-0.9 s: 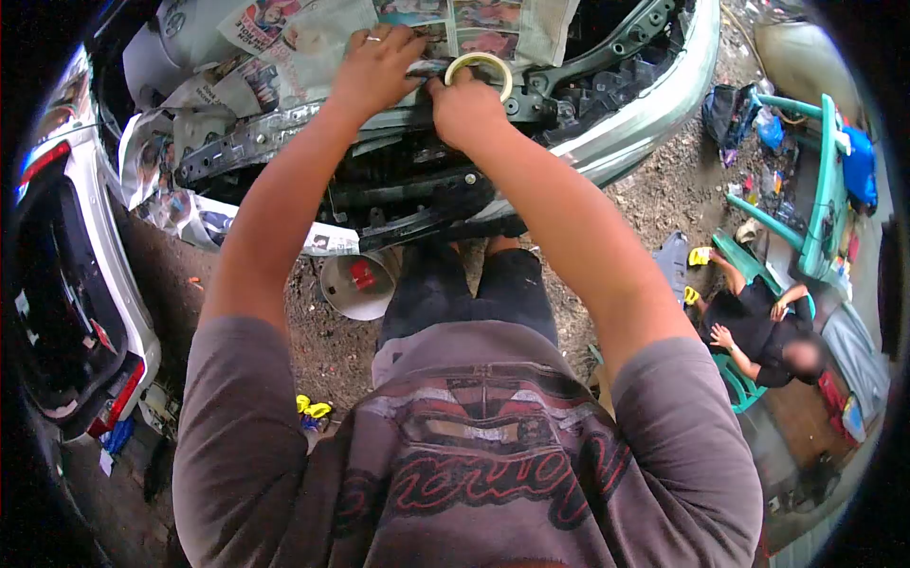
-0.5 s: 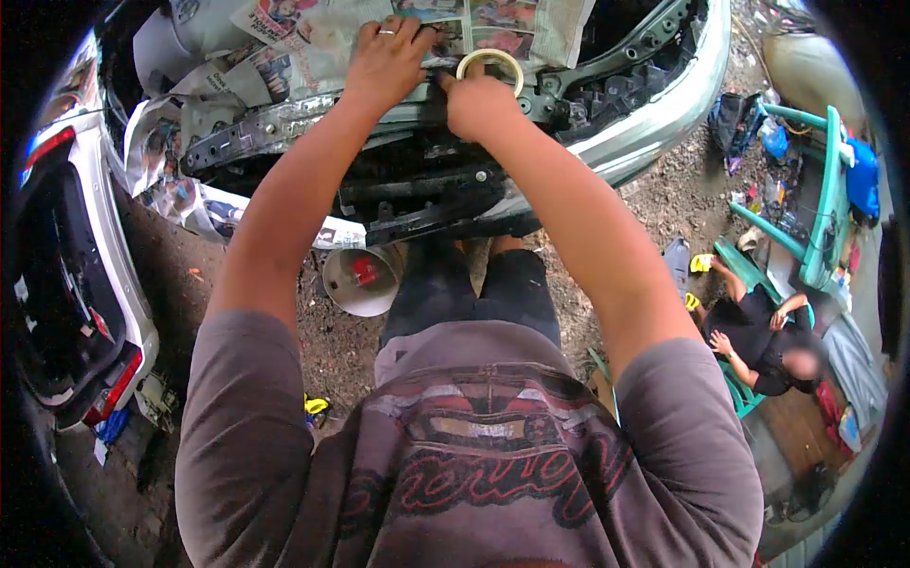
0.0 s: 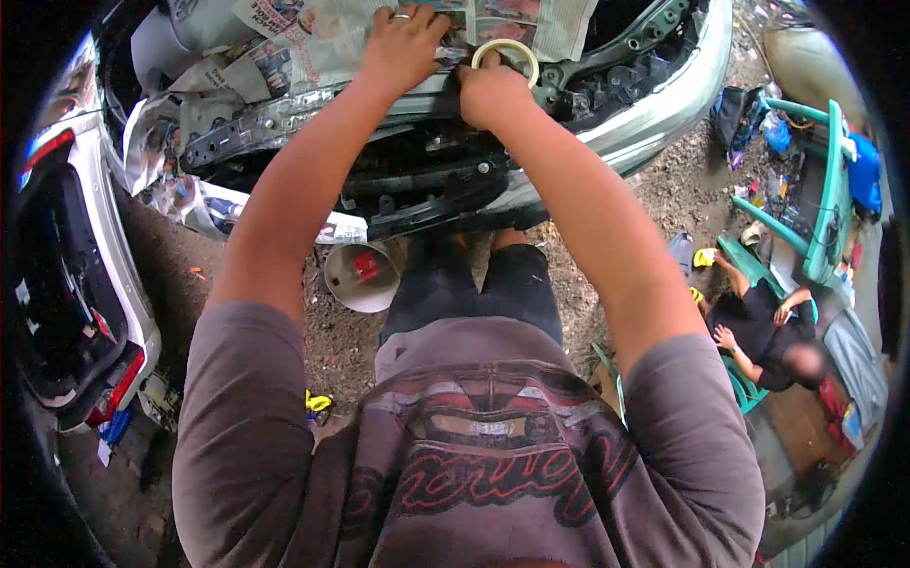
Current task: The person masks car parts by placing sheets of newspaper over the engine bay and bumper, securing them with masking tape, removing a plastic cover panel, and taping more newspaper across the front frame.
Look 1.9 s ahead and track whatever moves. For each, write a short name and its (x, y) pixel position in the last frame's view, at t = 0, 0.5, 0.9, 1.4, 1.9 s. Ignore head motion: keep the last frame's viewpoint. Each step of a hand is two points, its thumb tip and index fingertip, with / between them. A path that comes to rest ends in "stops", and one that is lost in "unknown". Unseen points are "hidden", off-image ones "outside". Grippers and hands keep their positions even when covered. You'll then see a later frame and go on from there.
masking tape roll: (505, 65) (490, 66) (477, 73) hidden hidden
left hand: (434, 62)/(444, 21) (374, 68)/(374, 32) (364, 66)/(356, 36) (402, 105)/(378, 74) (451, 99)/(450, 66)
right hand: (475, 97)/(465, 75) (458, 92)/(449, 79) (440, 100)/(427, 83) (483, 92)/(463, 78) (576, 71)/(548, 53)

